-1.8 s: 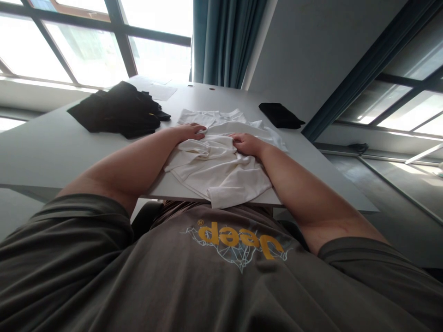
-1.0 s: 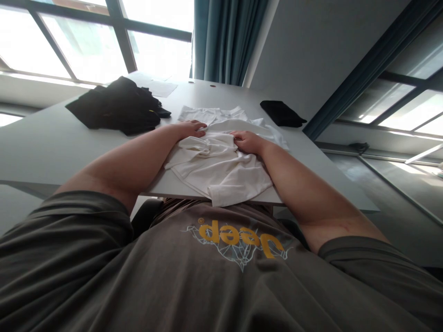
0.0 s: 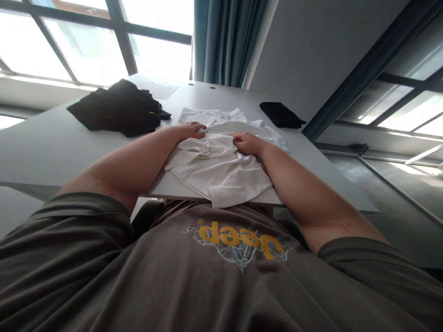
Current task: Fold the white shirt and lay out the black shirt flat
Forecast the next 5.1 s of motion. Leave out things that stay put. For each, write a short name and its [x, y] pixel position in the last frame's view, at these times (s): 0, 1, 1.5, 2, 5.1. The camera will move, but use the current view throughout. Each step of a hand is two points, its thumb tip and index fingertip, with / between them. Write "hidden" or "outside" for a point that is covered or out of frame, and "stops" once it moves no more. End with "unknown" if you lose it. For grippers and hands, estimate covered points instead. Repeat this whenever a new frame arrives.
white shirt: [221, 156] [222, 155] [228, 152] [224, 146] [230, 150]
left hand: [205, 135]/[207, 127] [199, 132]/[199, 128] [208, 138]/[210, 134] [196, 130]/[200, 129] [196, 129]/[187, 121]
right hand: [232, 144]/[223, 145] [234, 141]/[232, 141] [245, 139]/[241, 138] [241, 139]/[238, 133] [221, 151]/[219, 152]

